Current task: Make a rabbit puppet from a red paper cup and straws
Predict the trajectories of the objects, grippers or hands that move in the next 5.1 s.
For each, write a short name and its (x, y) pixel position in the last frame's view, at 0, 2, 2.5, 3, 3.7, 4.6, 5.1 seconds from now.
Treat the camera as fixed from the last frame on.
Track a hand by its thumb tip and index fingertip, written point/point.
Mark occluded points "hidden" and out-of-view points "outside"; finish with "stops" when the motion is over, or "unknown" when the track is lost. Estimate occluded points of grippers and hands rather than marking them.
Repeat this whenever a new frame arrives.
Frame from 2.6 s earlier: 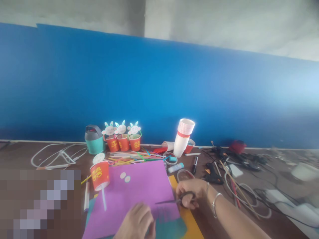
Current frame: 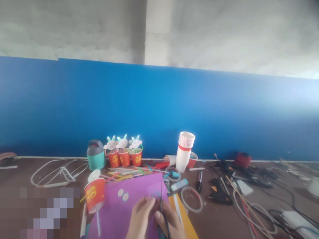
left hand: (157, 198)/(153, 205) (157, 195)/(154, 200) (156, 195)/(152, 200) (158, 196)/(157, 201) (157, 196)/(155, 200) (154, 195)/(151, 198) (154, 192)/(152, 196)

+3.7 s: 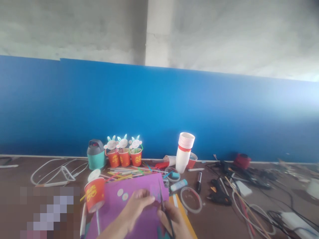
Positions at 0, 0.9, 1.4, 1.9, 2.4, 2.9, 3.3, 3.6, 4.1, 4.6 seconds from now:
small purple paper piece: (157, 197) (156, 195) (155, 194) (151, 187) (151, 186) (153, 190) stops
left hand: (156, 196)/(155, 200) (154, 195)/(151, 198) (154, 192)/(152, 196) (150, 185)/(146, 190) (153, 188)/(153, 192) (155, 193)/(152, 199) (157, 194)/(152, 200) stops
right hand: (159, 211)/(158, 217) (158, 212)/(159, 218) (159, 211)/(160, 218) (158, 216)/(157, 220) (157, 218)/(156, 221) (156, 220)/(156, 221) (157, 221)/(156, 222) (157, 220)/(156, 221) (157, 220)/(157, 222) (156, 219)/(157, 224)

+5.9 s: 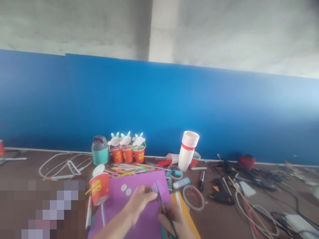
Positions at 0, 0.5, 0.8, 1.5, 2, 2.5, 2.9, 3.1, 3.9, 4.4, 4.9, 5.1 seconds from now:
black-handled scissors: (163, 207) (163, 207) (163, 208) (164, 208) (164, 208) (163, 210) (163, 211) (163, 211) (162, 213) (167, 206) (177, 201) (176, 202)
small purple paper piece: (156, 190) (155, 190) (156, 190) (156, 190) (156, 190) (155, 192) (155, 193) (155, 193) (155, 197) (156, 197) (160, 206) (160, 206)
left hand: (159, 195)/(155, 199) (158, 195)/(155, 198) (159, 195)/(157, 199) (158, 193)/(156, 197) (157, 195)/(156, 198) (156, 196)/(155, 199) (155, 197)/(155, 200) (154, 198)/(154, 200) (154, 201)/(154, 203) (155, 197)/(153, 199) (159, 210)/(157, 210) (150, 214)/(155, 212)
right hand: (155, 215)/(158, 218) (156, 215)/(159, 219) (156, 215)/(159, 220) (155, 214)/(160, 217) (154, 214)/(159, 219) (154, 217)/(159, 222) (155, 218)/(159, 223) (155, 219)/(159, 224) (157, 219)/(159, 226) (159, 211)/(162, 214) (165, 205)/(170, 197) (165, 207)/(166, 199)

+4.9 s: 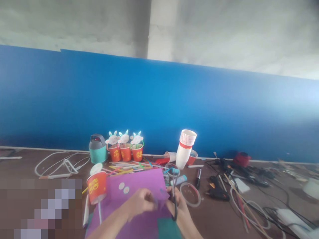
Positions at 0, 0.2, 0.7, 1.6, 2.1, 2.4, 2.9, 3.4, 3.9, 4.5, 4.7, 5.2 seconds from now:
black-handled scissors: (174, 198) (173, 199) (171, 201) (161, 202) stops
small purple paper piece: (158, 203) (157, 203) (156, 204) (157, 192) stops
left hand: (156, 207)/(154, 207) (148, 211)/(152, 209) (158, 205)/(154, 208) (156, 190)/(152, 196) (157, 190)/(153, 196) (157, 190)/(153, 197) (157, 189)/(152, 196) stops
right hand: (162, 202)/(167, 194) (162, 204)/(164, 196) (160, 206)/(162, 198) (156, 209)/(154, 208) (156, 208)/(152, 206) (156, 208)/(152, 207) (156, 206)/(156, 211) stops

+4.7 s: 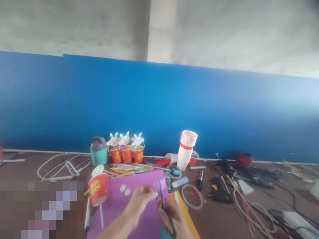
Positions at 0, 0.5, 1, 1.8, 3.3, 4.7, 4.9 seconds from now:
small purple paper piece: (159, 194) (159, 194) (157, 195) (155, 196) (152, 188) stops
left hand: (158, 193)/(155, 197) (159, 193)/(154, 196) (157, 194)/(153, 196) (154, 195)/(150, 196) (154, 192)/(153, 190) (159, 192)/(160, 192) (160, 194)/(161, 192)

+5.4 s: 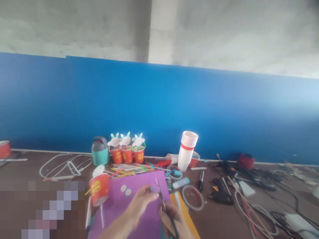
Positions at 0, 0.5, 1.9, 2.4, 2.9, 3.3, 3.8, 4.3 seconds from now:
left hand: (161, 194)/(161, 193) (161, 193)/(160, 194) (159, 195)/(157, 195) (158, 192)/(156, 195) (157, 193)/(154, 195) (158, 193)/(154, 197) (158, 197)/(155, 198) (156, 199)/(156, 197)
right hand: (159, 209)/(159, 215) (159, 211)/(160, 215) (157, 211)/(159, 216) (156, 211)/(159, 216) (158, 211)/(160, 217) (156, 212)/(160, 218) (155, 214)/(159, 219) (154, 215)/(159, 219)

